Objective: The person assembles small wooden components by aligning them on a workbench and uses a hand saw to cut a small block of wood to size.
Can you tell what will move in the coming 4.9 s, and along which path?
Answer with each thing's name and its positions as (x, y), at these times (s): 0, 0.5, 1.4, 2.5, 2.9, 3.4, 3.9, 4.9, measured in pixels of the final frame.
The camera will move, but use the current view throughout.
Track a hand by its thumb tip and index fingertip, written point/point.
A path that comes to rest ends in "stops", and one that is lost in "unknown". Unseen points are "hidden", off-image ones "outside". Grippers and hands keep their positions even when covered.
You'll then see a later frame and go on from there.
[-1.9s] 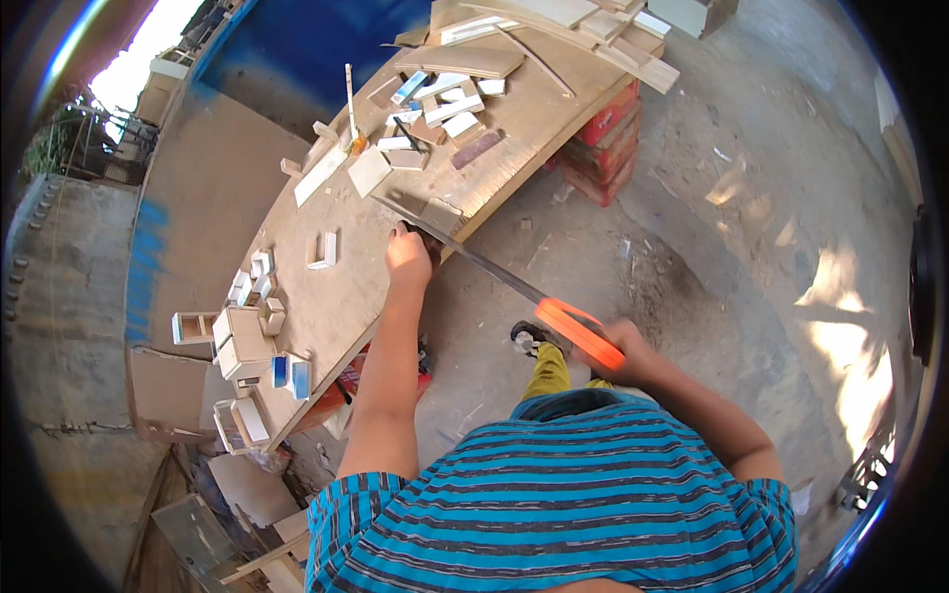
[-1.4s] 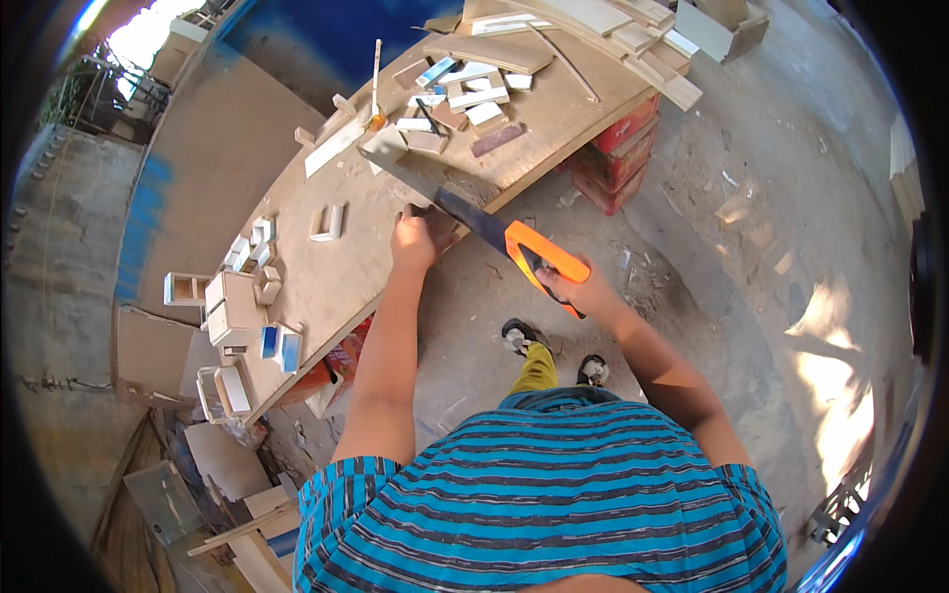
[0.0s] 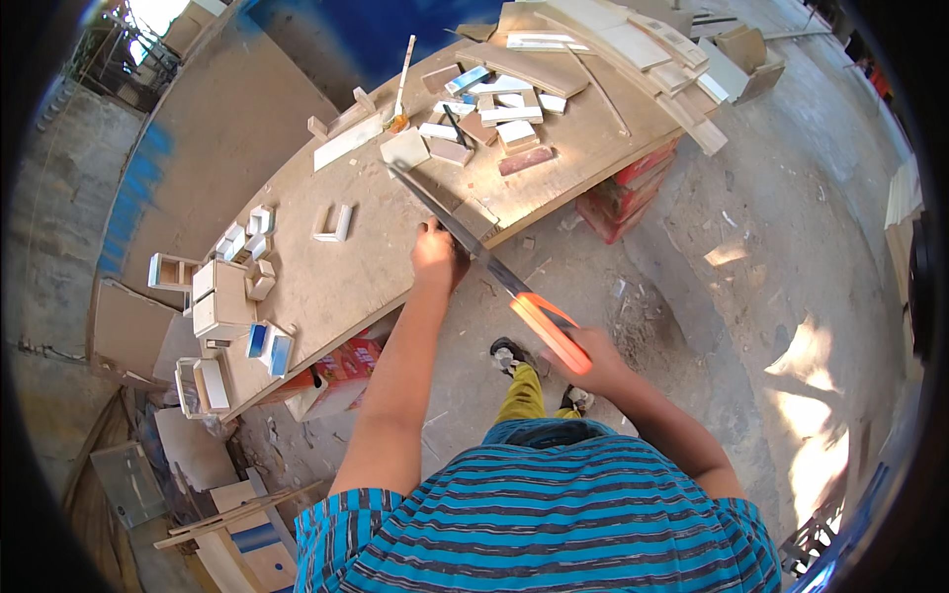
hand saw with orange handle: (497, 270) (497, 264) (526, 298) (491, 271) (490, 260) (483, 265) (490, 263) (493, 250)
right hand: (549, 360)/(555, 349) (552, 358)/(560, 348) (580, 384)/(585, 375) (541, 357)/(546, 344) (539, 350)/(544, 338) (543, 355)/(550, 344) (548, 352)/(553, 339) (551, 318)/(554, 311)

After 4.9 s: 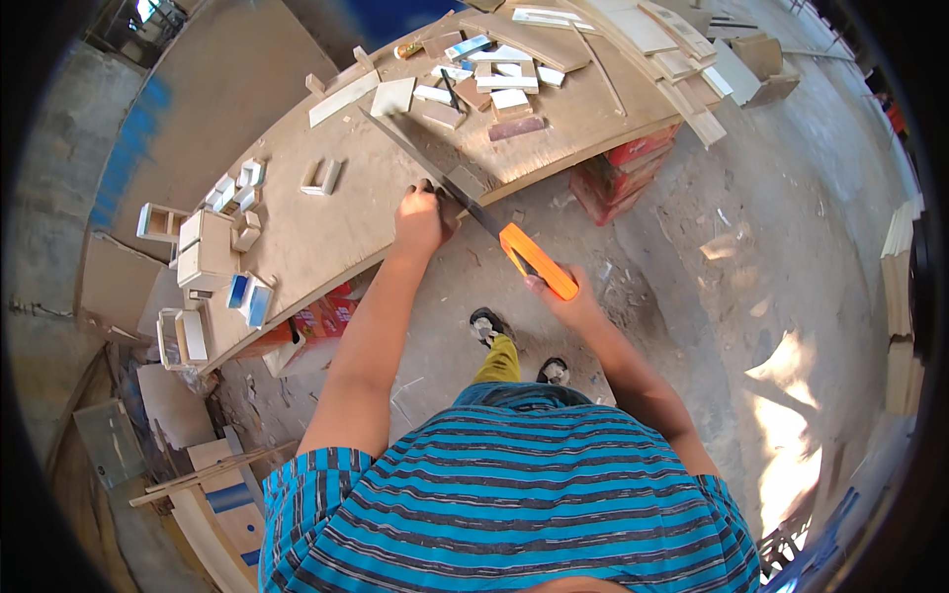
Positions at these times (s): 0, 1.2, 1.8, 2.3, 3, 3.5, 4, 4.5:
hand saw with orange handle: (474, 212) (496, 258) (484, 246) (479, 243) (501, 263) (504, 268) (545, 306) (525, 283)
left hand: (448, 221)/(438, 204) (435, 207)/(431, 206) (430, 203)/(428, 199) (426, 200)/(423, 191) (435, 212)/(426, 198) (438, 213)/(426, 203) (437, 215)/(428, 205) (446, 213)/(430, 209)
right hand: (527, 285)/(530, 279) (550, 361)/(557, 353) (527, 343)/(535, 332) (525, 339)/(532, 330) (544, 356)/(547, 345) (552, 365)/(558, 359) (590, 407)/(596, 401) (583, 390)/(589, 385)

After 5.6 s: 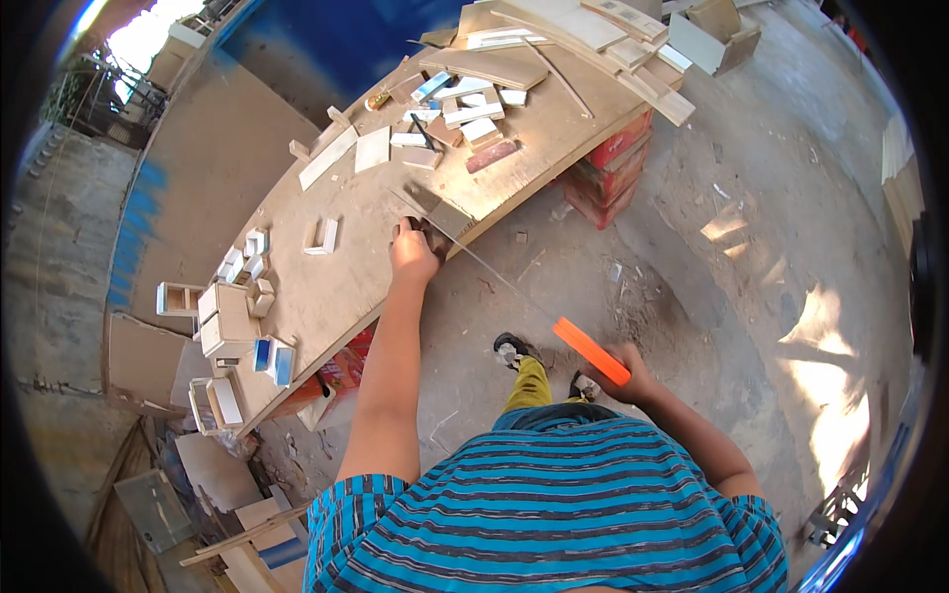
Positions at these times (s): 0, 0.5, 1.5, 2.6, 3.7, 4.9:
hand saw with orange handle: (519, 294) (508, 261) (465, 246) (449, 243) (459, 229) (471, 253)
left hand: (445, 251)/(425, 237) (452, 249)/(425, 225) (425, 216)/(431, 215) (449, 242)/(424, 229) (455, 242)/(433, 221) (451, 243)/(429, 238)
right hand: (581, 371)/(587, 367) (570, 323)/(574, 327) (513, 322)/(520, 313) (501, 313)/(506, 301) (507, 289)/(519, 280) (519, 316)/(529, 310)

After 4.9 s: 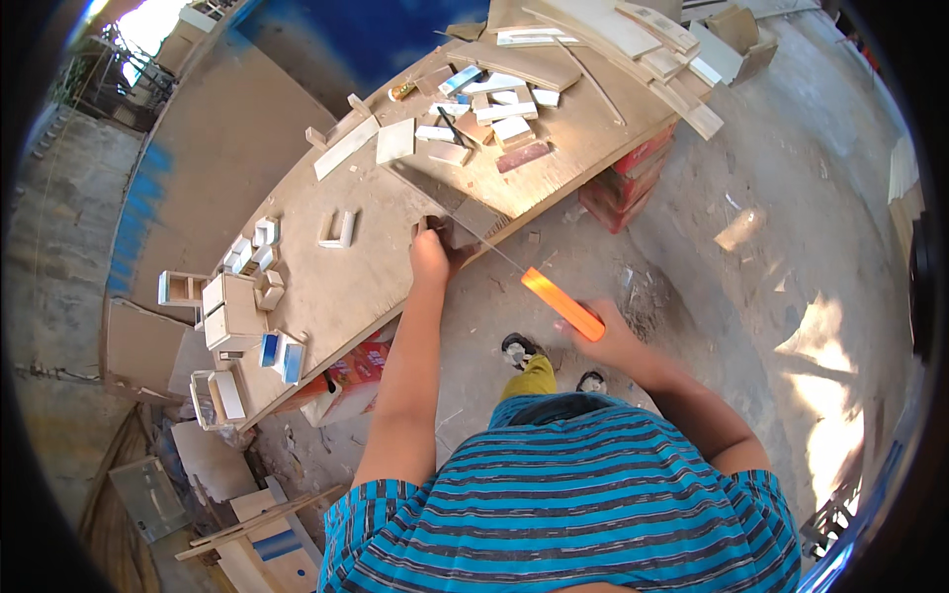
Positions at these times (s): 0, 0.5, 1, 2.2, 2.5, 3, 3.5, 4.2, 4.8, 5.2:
hand saw with orange handle: (501, 255) (473, 211) (465, 239) (489, 170) (534, 174) (567, 70) (542, 59) (535, 52) stops
small square plywood piece: (452, 236) (455, 233) (447, 239) (378, 240) (379, 231) (385, 214) (405, 194) (427, 184) (416, 217) (430, 223)
left hand: (474, 242)/(450, 235) (470, 248)/(448, 224) (449, 228)/(447, 217) (348, 225)/(390, 211) (352, 213)/(392, 204) (356, 201)/(386, 181) (372, 192)/(399, 166) (410, 182)/(415, 183) (402, 228)/(396, 213) (382, 256)/(373, 238)
right hand: (548, 322)/(556, 316) (521, 249)/(531, 253) (516, 313)/(529, 305) (535, 248)/(545, 247) (558, 255)/(571, 250) (615, 135)/(613, 122) (609, 112)/(604, 99) (521, 119)/(505, 99) (438, 212)/(429, 190) (447, 211)/(437, 203)

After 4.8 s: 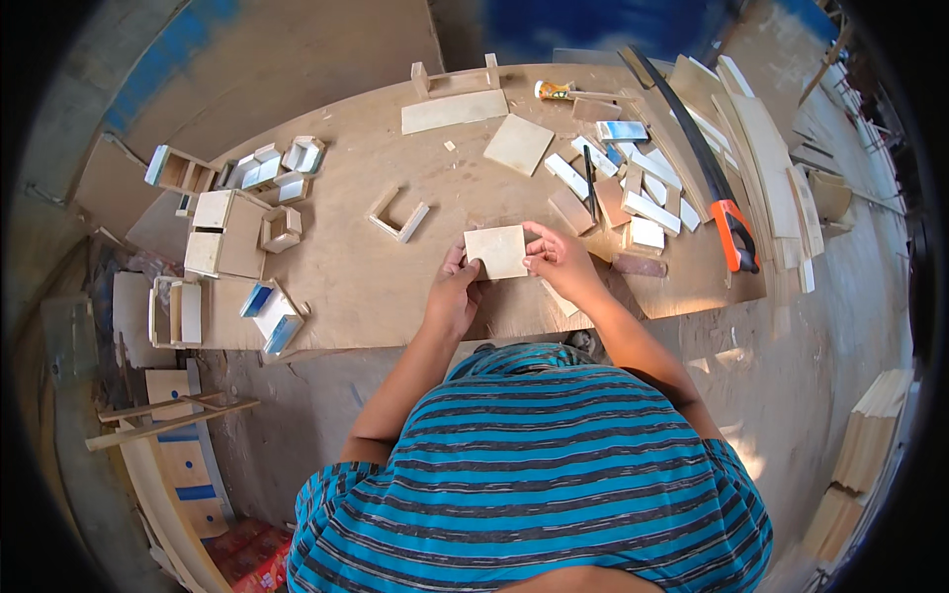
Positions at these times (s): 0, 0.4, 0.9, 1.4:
small square plywood piece: (495, 252) (500, 256) (457, 165) (445, 148)
left hand: (477, 259)/(475, 231) (438, 275)/(435, 245) (432, 295)/(436, 279) (419, 286)/(406, 262)
right hand: (523, 264)/(522, 227) (525, 257)/(517, 237) (476, 168)/(475, 156) (463, 151)/(463, 141)

